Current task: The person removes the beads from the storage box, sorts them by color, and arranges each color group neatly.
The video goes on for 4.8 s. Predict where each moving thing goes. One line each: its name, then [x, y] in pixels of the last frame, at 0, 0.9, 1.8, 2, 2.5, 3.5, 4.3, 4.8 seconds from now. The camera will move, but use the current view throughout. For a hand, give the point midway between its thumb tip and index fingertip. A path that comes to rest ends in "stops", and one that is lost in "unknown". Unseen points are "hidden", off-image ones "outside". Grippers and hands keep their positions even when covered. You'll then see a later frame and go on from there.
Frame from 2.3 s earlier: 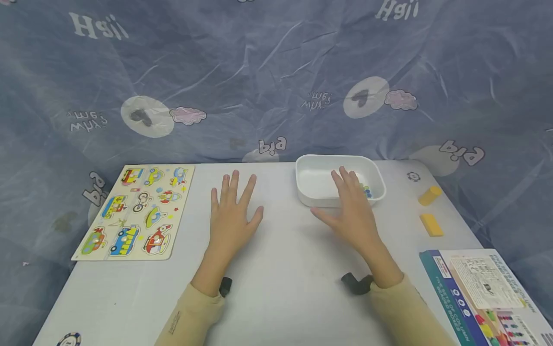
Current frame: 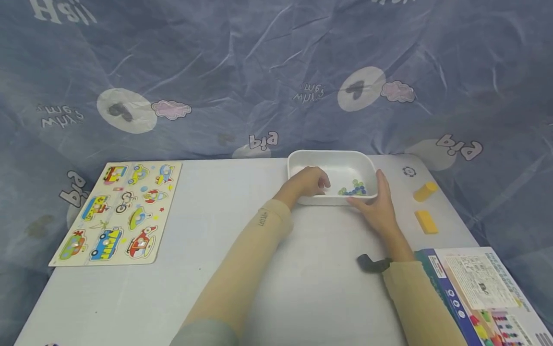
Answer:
blue glass bead: hidden hidden hidden hidden hidden [348, 172] [243, 154] [204, 170]
left hand: [332, 190] [337, 199] [347, 196] [348, 197] [350, 196] [354, 174] [251, 157] [210, 169]

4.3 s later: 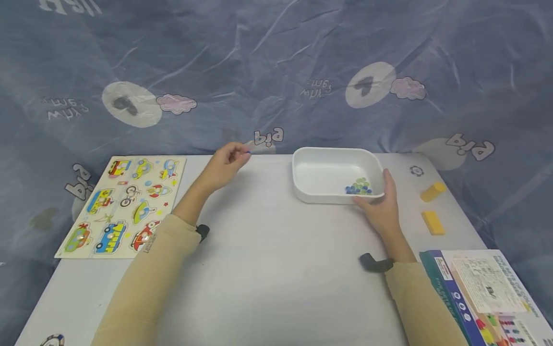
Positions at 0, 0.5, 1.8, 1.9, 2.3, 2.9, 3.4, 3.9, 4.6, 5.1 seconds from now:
blue glass bead: [249, 152] [209, 166] [206, 179] stops
left hand: [256, 154] [215, 165] [212, 181] [213, 181] [212, 180] [212, 181] [246, 161] [326, 171] [364, 176] [357, 183]

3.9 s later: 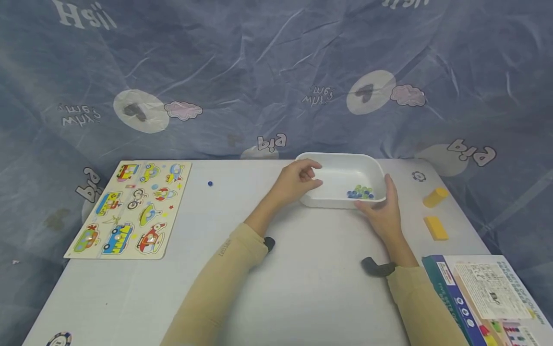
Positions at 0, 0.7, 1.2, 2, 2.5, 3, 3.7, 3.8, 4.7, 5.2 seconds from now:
blue glass bead: hidden hidden hidden hidden hidden hidden [351, 170] [336, 164] [217, 177] [217, 180]
left hand: [327, 175] [365, 180] [358, 187] [355, 198] [356, 198] [359, 196] [356, 172] [340, 165] [223, 178] [223, 182]

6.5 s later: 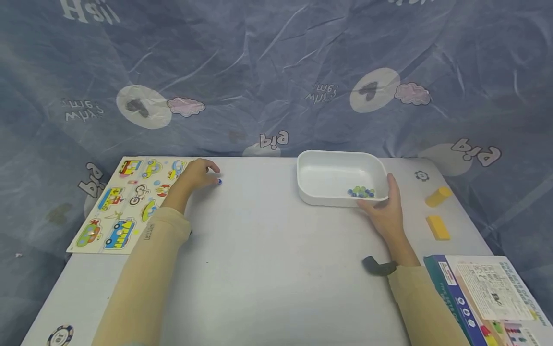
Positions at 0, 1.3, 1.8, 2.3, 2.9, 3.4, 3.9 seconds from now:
left hand: [224, 177] [297, 170] [358, 179] [359, 193] [363, 198] [360, 199] [362, 192]

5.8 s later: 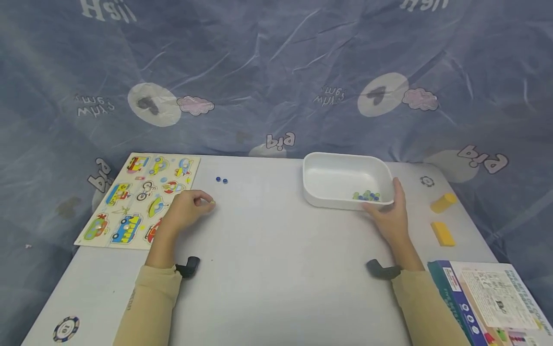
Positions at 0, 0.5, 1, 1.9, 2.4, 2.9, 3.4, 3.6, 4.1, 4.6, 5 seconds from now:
left hand: [219, 205] [218, 212] [218, 211] [305, 212] [363, 201] [376, 189] [366, 192] [367, 194] [365, 197] [363, 198] [367, 186]

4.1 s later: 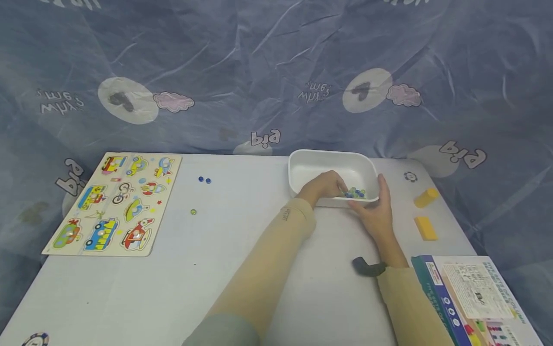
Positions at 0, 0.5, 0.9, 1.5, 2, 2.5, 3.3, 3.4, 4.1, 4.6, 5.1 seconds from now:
yellow-green glass bead: hidden hidden [346, 182] [297, 183] [224, 195] [204, 205] [203, 210] [202, 210] [202, 214] stops
left hand: [351, 194] [348, 195] [353, 184] [303, 183] [230, 196] [210, 206] [210, 211] [211, 211] [230, 198] [303, 198] [348, 187]

